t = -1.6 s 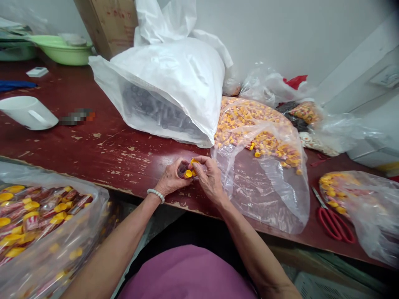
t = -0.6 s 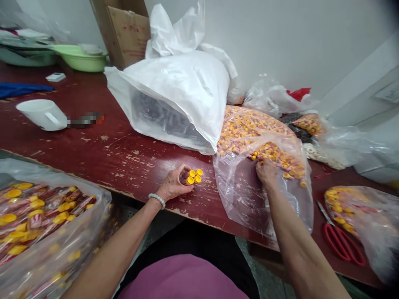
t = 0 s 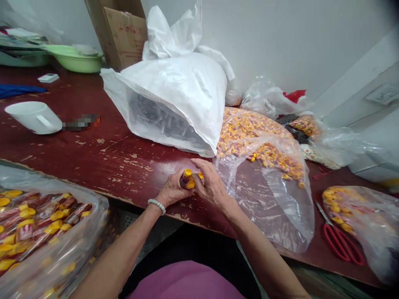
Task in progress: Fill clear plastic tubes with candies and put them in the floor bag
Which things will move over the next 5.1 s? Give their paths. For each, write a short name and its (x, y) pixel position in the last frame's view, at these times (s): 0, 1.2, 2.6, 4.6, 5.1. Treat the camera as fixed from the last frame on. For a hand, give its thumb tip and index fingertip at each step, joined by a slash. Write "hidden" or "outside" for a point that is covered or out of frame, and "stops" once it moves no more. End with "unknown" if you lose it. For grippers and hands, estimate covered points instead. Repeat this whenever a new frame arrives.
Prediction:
bunch of clear plastic tubes: (189, 179) (190, 180) (183, 186) hidden hidden
left hand: (194, 189)/(191, 176) (194, 189)/(190, 180) (195, 201)/(192, 193) (175, 129)/(162, 120) (174, 138)/(172, 133)
right hand: (199, 176)/(190, 163) (216, 175)/(214, 168) (183, 206)/(184, 180) (201, 182)/(198, 179) (200, 181)/(197, 179)

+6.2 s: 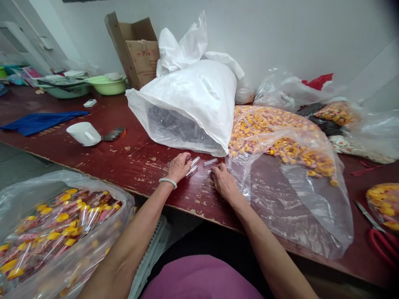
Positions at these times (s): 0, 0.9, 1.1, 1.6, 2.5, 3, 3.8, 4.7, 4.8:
bunch of clear plastic tubes: (193, 167) (169, 163) (161, 163) (177, 158) (192, 173) (185, 174) (200, 176) (195, 178) (195, 179)
clear plastic tube: (211, 162) (211, 162) (211, 162) (211, 162) (211, 162) (211, 162) (211, 162) (208, 168) (207, 170)
clear plastic tube: hidden (188, 184) (187, 185) (201, 183) (204, 174) (197, 168) hidden hidden hidden
left hand: (190, 162)/(191, 157) (174, 162)/(172, 157) (170, 165)/(168, 158) (180, 160)/(182, 156) (198, 178)/(199, 168) (195, 173)/(195, 166) (207, 187)/(204, 168) (202, 184)/(199, 172) (202, 184)/(200, 173)
right hand: (214, 174)/(211, 171) (195, 189)/(185, 186) (191, 187)/(185, 187) (204, 185)/(199, 179) (198, 175)/(200, 167) (202, 177)/(204, 172) (192, 184)/(206, 164) (211, 168)/(207, 165) (209, 171)/(203, 168)

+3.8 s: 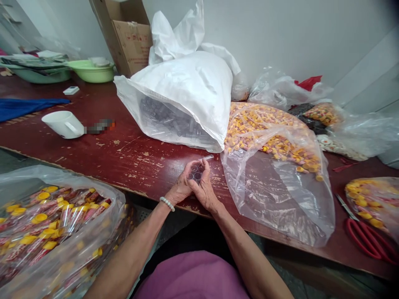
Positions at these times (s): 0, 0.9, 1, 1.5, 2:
clear plastic tube: (208, 158) (204, 164) (204, 165) hidden hidden
left hand: (204, 183)/(200, 163) (198, 180)/(195, 167) (198, 180)/(196, 168) (198, 179)/(194, 168) (199, 182)/(196, 170)
right hand: (188, 180)/(203, 159) (207, 164)/(202, 160) (205, 167)/(199, 164) (199, 181)/(197, 171) (204, 175)/(200, 167)

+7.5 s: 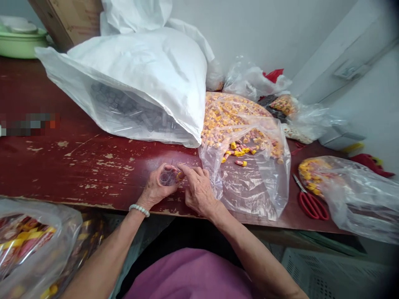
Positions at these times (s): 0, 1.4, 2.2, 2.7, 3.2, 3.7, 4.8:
yellow-capped candy: hidden hidden (203, 165) (179, 172) hidden hidden hidden
right hand: (190, 186)/(178, 167) (200, 178)/(189, 171) (203, 165)/(198, 161) (191, 177)/(176, 171) (229, 151)/(227, 148) (209, 151)/(207, 148) (233, 154)/(231, 153)

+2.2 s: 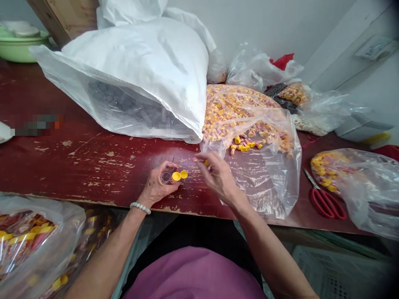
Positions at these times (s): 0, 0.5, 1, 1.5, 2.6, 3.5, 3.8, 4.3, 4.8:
yellow-capped candy: (203, 162) (179, 170) hidden hidden hidden hidden hidden hidden hidden
yellow-capped candy: hidden hidden hidden hidden hidden hidden hidden (230, 146) (182, 160)
right hand: (203, 162)/(198, 158) (192, 175)/(176, 168) (233, 147)/(232, 144) (209, 147)/(207, 144) (238, 150)/(236, 149) (168, 190)/(162, 178) (219, 153)/(216, 149) (229, 151)/(228, 148) (188, 154)/(181, 146)

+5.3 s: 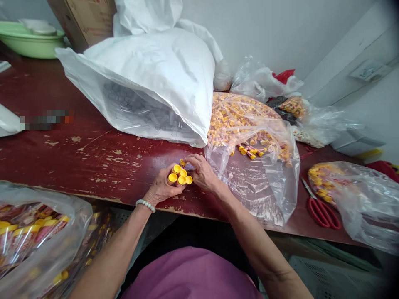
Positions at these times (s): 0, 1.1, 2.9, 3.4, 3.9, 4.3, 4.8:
bunch of clear plastic tubes: (180, 175) (176, 180) (151, 211) hidden hidden hidden hidden
left hand: (183, 184)/(180, 176) (184, 192)/(186, 178) (164, 230)/(168, 212) unknown
right hand: (197, 172)/(182, 162) (179, 201)/(177, 171) (165, 217)/(166, 184) (182, 194)/(181, 182) (183, 191)/(179, 184) (187, 190)/(182, 184) (187, 188)/(181, 184)

